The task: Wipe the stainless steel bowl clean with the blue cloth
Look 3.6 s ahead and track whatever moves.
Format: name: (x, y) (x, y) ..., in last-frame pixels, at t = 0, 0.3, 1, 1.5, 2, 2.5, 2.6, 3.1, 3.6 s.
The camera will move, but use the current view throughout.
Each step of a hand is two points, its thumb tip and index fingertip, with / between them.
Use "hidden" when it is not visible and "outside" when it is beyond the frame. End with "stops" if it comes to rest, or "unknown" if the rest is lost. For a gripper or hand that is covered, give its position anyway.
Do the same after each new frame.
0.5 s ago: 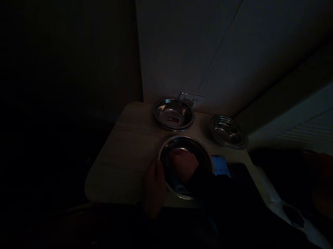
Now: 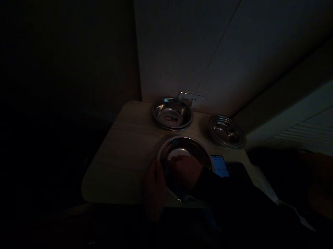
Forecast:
blue cloth: (177, 185) (170, 169) (168, 162) (171, 173) (181, 184) (198, 178) (196, 178) (210, 197) (192, 160)
left hand: (159, 161)/(162, 159) (158, 161)/(162, 158) (159, 162)/(162, 160) (158, 163)/(160, 159) (158, 161)/(160, 157) (176, 174)/(166, 162) (186, 179)/(176, 161) (183, 180)/(183, 172) (162, 152)/(160, 150)
right hand: (171, 167)/(171, 168) (168, 157)/(169, 158) (170, 150)/(169, 150) (169, 159)/(169, 160) (174, 174)/(173, 177) (195, 154)/(187, 150) (196, 159)/(189, 149) (214, 176)/(203, 163) (194, 168)/(185, 161)

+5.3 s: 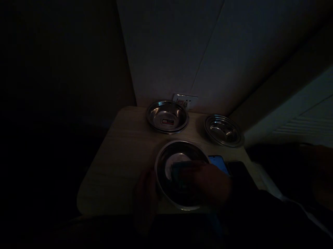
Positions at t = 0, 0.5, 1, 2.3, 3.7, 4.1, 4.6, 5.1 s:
stainless steel bowl with round sticker: (183, 175) (185, 176) (182, 173) (183, 170) (182, 167) (185, 179) (186, 180) (184, 177)
blue cloth: hidden (170, 176) (168, 180) (170, 179) (162, 168) (181, 177) (174, 181) (170, 181)
left hand: (152, 169)/(155, 167) (158, 161)/(160, 159) (156, 162)/(160, 164) (156, 164)/(161, 167) (153, 164)/(158, 164) (155, 174)/(156, 171) (158, 164)/(162, 163) (157, 165)/(160, 166)

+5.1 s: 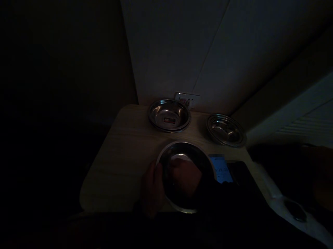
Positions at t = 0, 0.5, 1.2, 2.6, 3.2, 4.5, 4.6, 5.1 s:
stainless steel bowl with round sticker: (186, 176) (186, 174) (184, 166) (185, 170) stops
blue cloth: (172, 180) (172, 177) (170, 169) (170, 171) (169, 171) (188, 175) (191, 156) (179, 170)
left hand: (159, 164)/(162, 164) (159, 165)/(164, 166) (160, 167)/(164, 167) (159, 168)/(164, 170) (159, 168)/(164, 171) (164, 156)/(166, 153) (164, 157)/(165, 154) (160, 159)/(165, 165)
right hand: (171, 173)/(170, 175) (168, 167)/(169, 168) (167, 160)/(169, 159) (166, 164)/(169, 160) (167, 163)/(168, 161) (187, 164)/(183, 162) (192, 154)/(187, 151) (177, 174)/(177, 175)

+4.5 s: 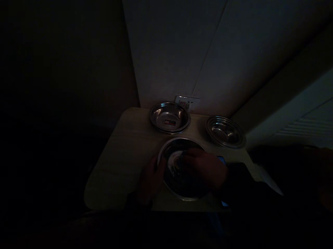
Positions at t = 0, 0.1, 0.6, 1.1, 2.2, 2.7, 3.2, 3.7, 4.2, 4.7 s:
blue cloth: (187, 174) (190, 156) (179, 170) (174, 175) (172, 169) (174, 156) (184, 176) (172, 170) (171, 170) (171, 167)
left hand: (164, 157)/(166, 154) (164, 158)/(166, 155) (161, 159)/(165, 165) (159, 160)/(163, 164) (159, 162)/(164, 167) (160, 165)/(164, 170) (162, 159)/(164, 154) (162, 159)/(167, 163) (161, 162)/(166, 167) (161, 162)/(166, 168)
right hand: (187, 164)/(183, 162) (191, 154)/(186, 151) (177, 174)/(177, 175) (173, 168)/(171, 167) (171, 162)/(170, 160) (175, 154)/(174, 153) (181, 175)/(180, 176) (168, 164)/(169, 163) (168, 164)/(170, 165) (168, 160)/(170, 160)

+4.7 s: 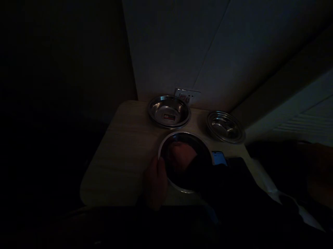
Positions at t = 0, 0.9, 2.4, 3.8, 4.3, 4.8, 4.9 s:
stainless steel bowl with round sticker: (185, 162) (187, 164) (190, 172) (189, 167) (187, 168) stops
blue cloth: (170, 163) (174, 175) (174, 172) (176, 179) (186, 150) (216, 145) (199, 155)
left hand: (161, 158)/(166, 164) (161, 158)/(166, 165) (166, 158)/(170, 160) (165, 158)/(169, 160) (164, 166)/(164, 164) (161, 157)/(163, 155) (160, 159)/(161, 154)
right hand: (167, 156)/(169, 156) (176, 173)/(172, 170) (173, 169)/(172, 169) (174, 173)/(172, 171) (187, 149)/(185, 147) (214, 157)/(206, 148) (197, 162)/(191, 156)

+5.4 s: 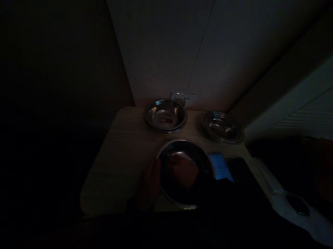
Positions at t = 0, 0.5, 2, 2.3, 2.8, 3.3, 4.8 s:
stainless steel bowl with round sticker: (185, 174) (184, 172) (181, 163) (181, 164) (181, 164) (182, 163) (182, 176)
blue cloth: (168, 172) (169, 174) (168, 162) (166, 162) (165, 162) (156, 157) (180, 164)
left hand: (159, 159)/(165, 161) (158, 160)/(164, 165) (157, 159)/(163, 164) (156, 159)/(162, 163) (156, 160)/(161, 161) (144, 158)/(157, 163) (158, 166)/(162, 169)
right hand: (168, 171)/(168, 172) (168, 166)/(167, 166) (166, 159)/(166, 158) (166, 157)/(166, 155) (166, 156)/(165, 155) (154, 163)/(148, 161) (179, 163)/(179, 159)

